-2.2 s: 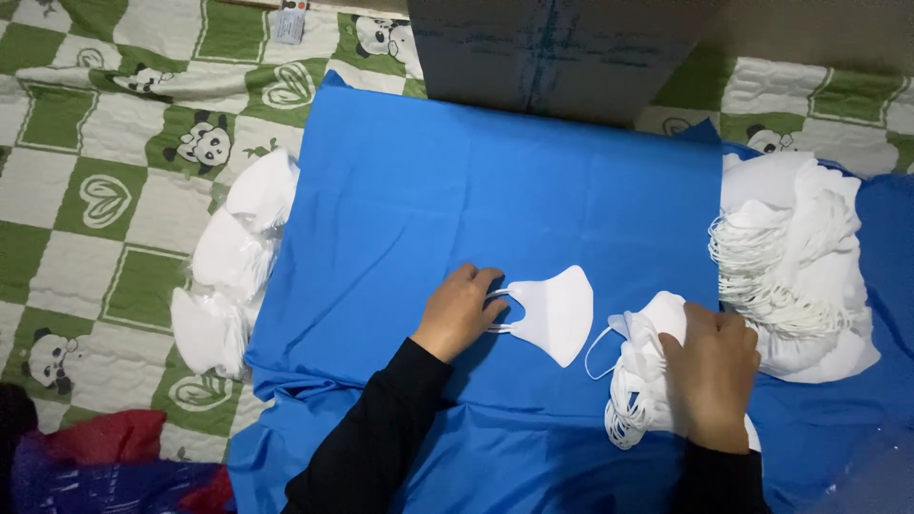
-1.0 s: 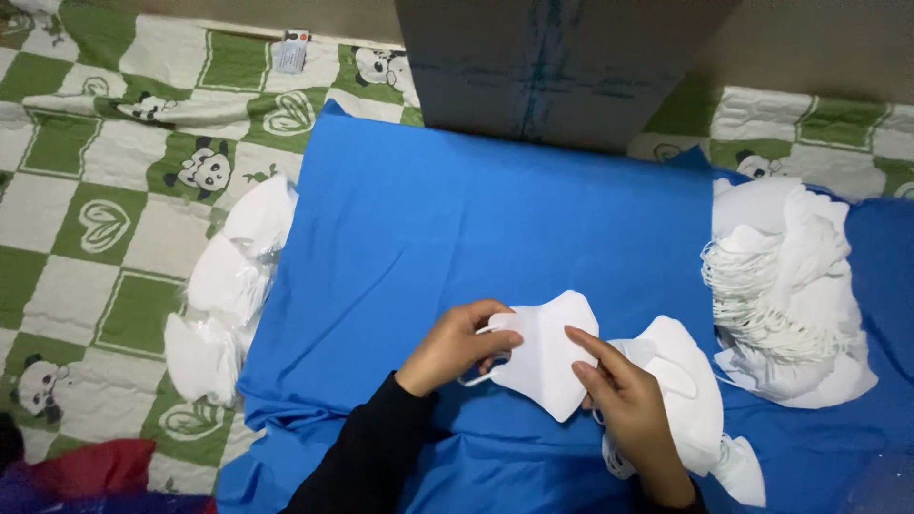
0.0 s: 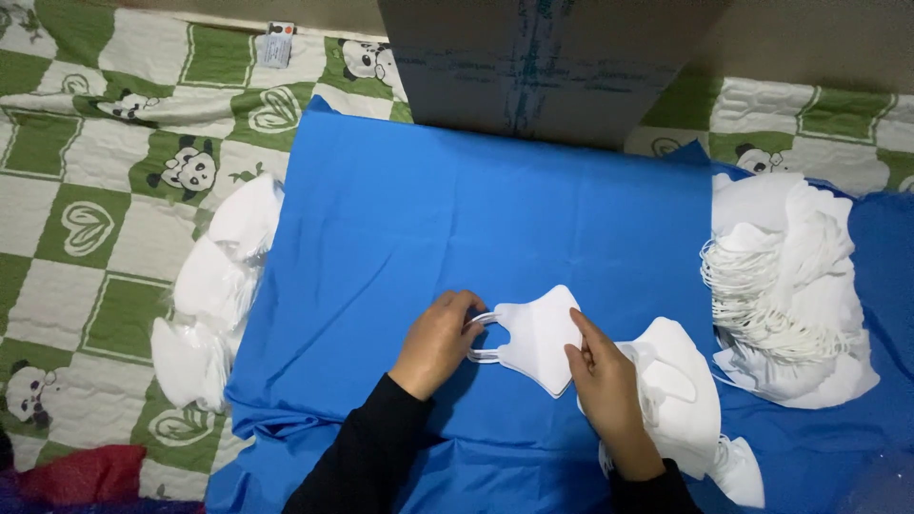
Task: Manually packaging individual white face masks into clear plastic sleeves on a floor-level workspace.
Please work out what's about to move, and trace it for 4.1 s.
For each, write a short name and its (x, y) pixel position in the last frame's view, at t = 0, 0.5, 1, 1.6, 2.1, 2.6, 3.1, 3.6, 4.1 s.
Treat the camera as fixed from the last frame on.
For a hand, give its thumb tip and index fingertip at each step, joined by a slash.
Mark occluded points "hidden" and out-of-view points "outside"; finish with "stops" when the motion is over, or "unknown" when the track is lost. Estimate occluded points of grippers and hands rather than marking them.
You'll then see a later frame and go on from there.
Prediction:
white face mask: (660, 364) (660, 364) (660, 364) (660, 364) (660, 364) (660, 364) (651, 355) (646, 357) (635, 353)
left hand: (477, 328)/(479, 312) (472, 331)/(477, 315) (468, 326)/(470, 319) (487, 327)/(474, 299) (487, 326)/(476, 300) (489, 327)/(477, 298) (488, 328)/(478, 297) (490, 329)/(479, 298) (490, 328)/(483, 292)
right hand: (567, 353)/(574, 312) (568, 362)/(579, 315) (567, 358)/(578, 319) (688, 374)/(726, 339) (680, 375)/(699, 344) (677, 375)/(693, 335) (683, 367)/(690, 329) (677, 348)/(680, 335) (662, 344)/(659, 323)

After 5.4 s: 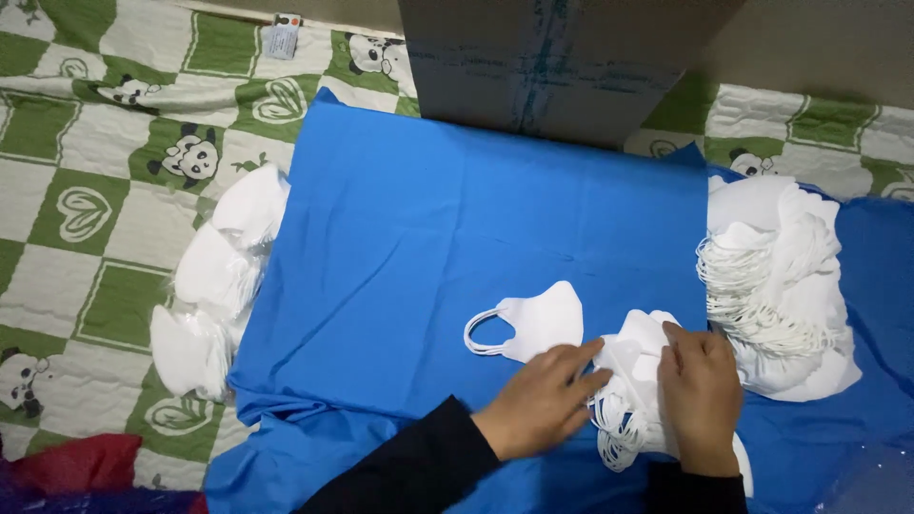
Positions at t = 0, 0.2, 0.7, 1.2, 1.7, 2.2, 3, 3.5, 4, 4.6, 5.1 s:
white face mask: (638, 353) (634, 354) (634, 356) (623, 354) (626, 355) (571, 379) (550, 331) (542, 328) (544, 329) (555, 321) (555, 321)
left hand: (584, 406)/(603, 369) (592, 441)/(607, 395) (591, 454)/(613, 415) (585, 395)/(594, 370) (581, 386)/(591, 364) (567, 373)/(573, 364) (482, 318)/(489, 305) (477, 320)/(476, 304) (469, 316)/(470, 308) (502, 320)/(499, 297) (505, 322)/(506, 300)
right hand: (670, 357)/(667, 329) (659, 362)/(663, 327) (662, 372)/(669, 355) (634, 365)/(638, 341) (642, 364)/(657, 352) (544, 424)/(554, 395) (582, 340)/(589, 308) (570, 340)/(571, 314) (567, 344)/(568, 315) (651, 372)/(674, 344) (659, 366)/(672, 347)

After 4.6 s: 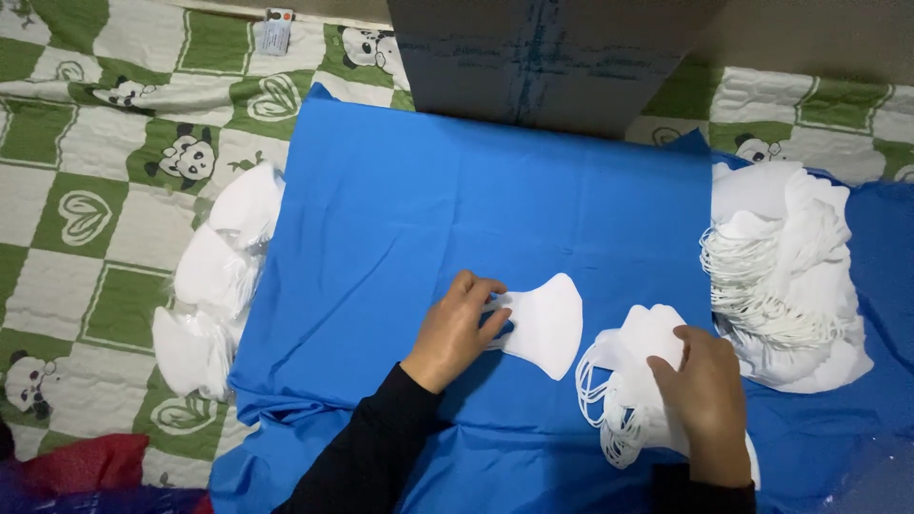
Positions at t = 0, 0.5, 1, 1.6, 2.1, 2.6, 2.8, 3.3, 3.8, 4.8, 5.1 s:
white face mask: (638, 348) (639, 345) (579, 357) (553, 327) (546, 326) (540, 323) (539, 322) (544, 327) (544, 327) (544, 327) hidden
white face mask: hidden hidden (657, 349) (657, 349) (657, 349) (657, 349) (657, 349) (657, 349) (642, 352) (549, 330) (539, 329)
left hand: (503, 314)/(499, 291) (505, 317)/(506, 294) (553, 368)/(550, 324) (495, 310)/(496, 299) (487, 312)/(491, 297) (473, 311)/(481, 300) (472, 307)/(478, 301) (480, 317)/(472, 274) (488, 317)/(483, 282) (507, 318)/(513, 305) (491, 314)/(497, 299)
right hand: (656, 365)/(680, 336) (665, 358)/(677, 340) (613, 379)/(623, 329) (578, 347)/(605, 299) (573, 342)/(581, 304) (564, 343)/(572, 308) (565, 341)/(569, 307) (660, 363)/(683, 334) (653, 369)/(688, 336) (596, 348)/(614, 306) (584, 340)/(602, 296)

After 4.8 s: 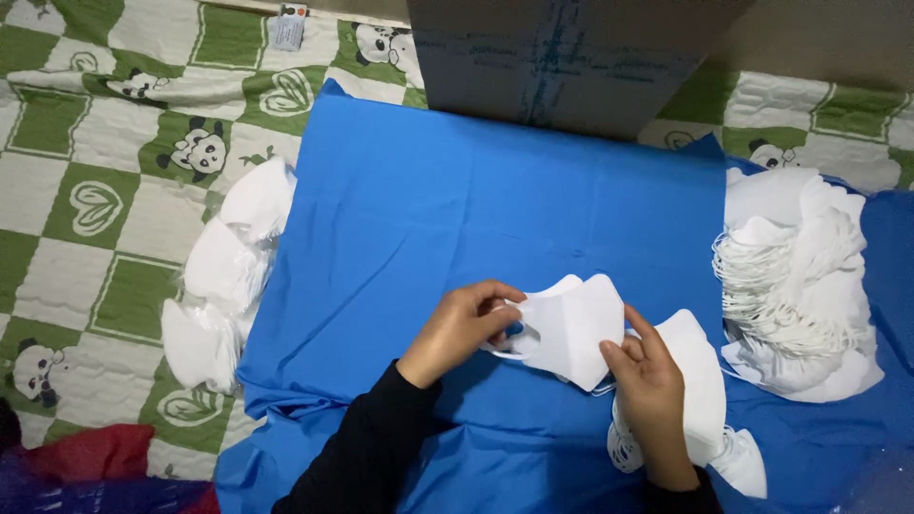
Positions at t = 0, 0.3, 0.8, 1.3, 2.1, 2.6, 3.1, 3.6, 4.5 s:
white face mask: (574, 333) (559, 330) (547, 328) (547, 326) (565, 322) (565, 322) (565, 322) (565, 322) hidden
white face mask: (688, 357) (688, 357) (688, 357) (688, 357) (688, 357) (660, 355) (660, 356) (614, 374) (557, 325)
left hand: (516, 317)/(522, 305) (499, 313)/(505, 298) (491, 312)/(498, 294) (485, 309)/(491, 300) (495, 318)/(489, 290) (499, 315)/(489, 290) (501, 316)/(489, 284) (582, 382)/(578, 301) (498, 315)/(505, 301)
right hand: (605, 350)/(624, 308) (592, 341)/(611, 298) (576, 342)/(580, 313) (577, 342)/(578, 311) (681, 359)/(713, 328) (672, 372)/(707, 341) (687, 367)/(697, 348) (658, 378)/(653, 351) (582, 339)/(592, 304)

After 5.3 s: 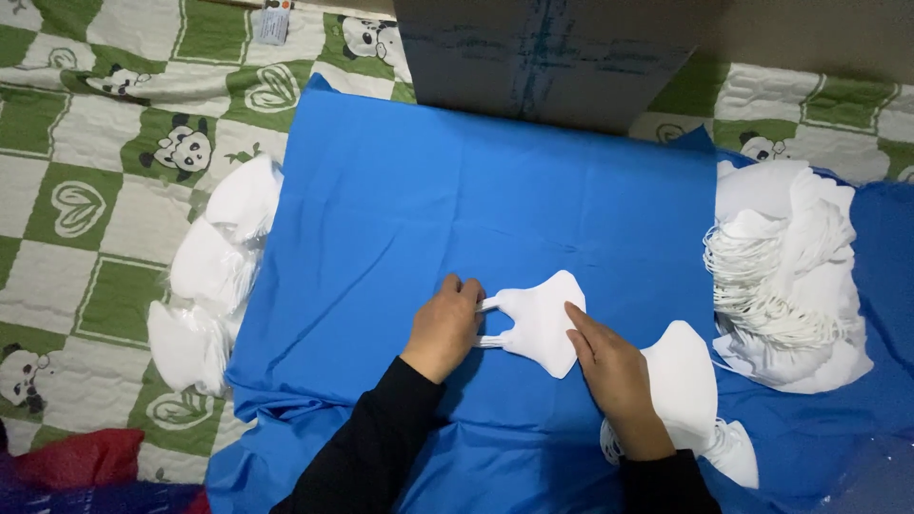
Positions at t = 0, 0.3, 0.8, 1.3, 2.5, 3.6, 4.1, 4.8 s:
white face mask: (680, 374) (680, 374) (680, 374) (673, 380) (567, 320) (544, 324) (551, 321) (551, 321)
left hand: (475, 318)/(475, 301) (490, 323)/(478, 288) (504, 316)/(498, 306) (507, 317)/(500, 312) (492, 302)/(496, 288) (473, 316)/(480, 300) (492, 311)/(492, 281) (495, 308)/(493, 284)
right hand: (573, 336)/(568, 307) (615, 341)/(628, 298) (673, 376)/(697, 343) (693, 384)/(702, 345) (589, 338)/(606, 296) (576, 337)/(571, 307) (671, 364)/(705, 325) (686, 378)/(708, 369)

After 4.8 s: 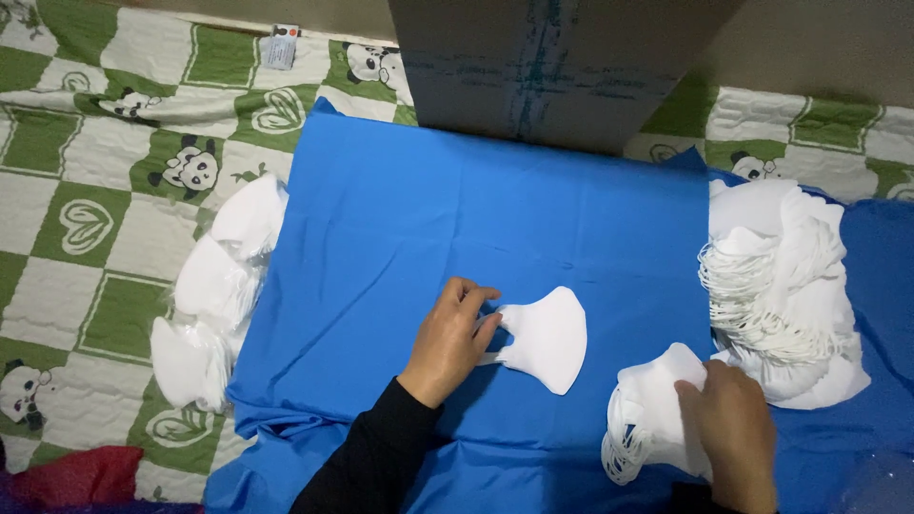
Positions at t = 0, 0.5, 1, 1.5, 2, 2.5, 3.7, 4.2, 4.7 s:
white face mask: (661, 393) (597, 403) (568, 349) (551, 333) stops
left hand: (494, 320)/(493, 296) (559, 394)/(564, 346) (530, 350)/(524, 346) (496, 321)/(502, 308) (495, 324)/(498, 308) (482, 332)/(487, 308) (505, 318)/(502, 295) stops
right hand: (684, 389)/(706, 380) (640, 395)/(633, 390) (604, 372)/(609, 344) (588, 355)/(607, 313) (580, 355)/(590, 320) (573, 358)/(579, 323) (674, 401)/(704, 368) (673, 402)/(699, 372) (672, 401)/(696, 369)

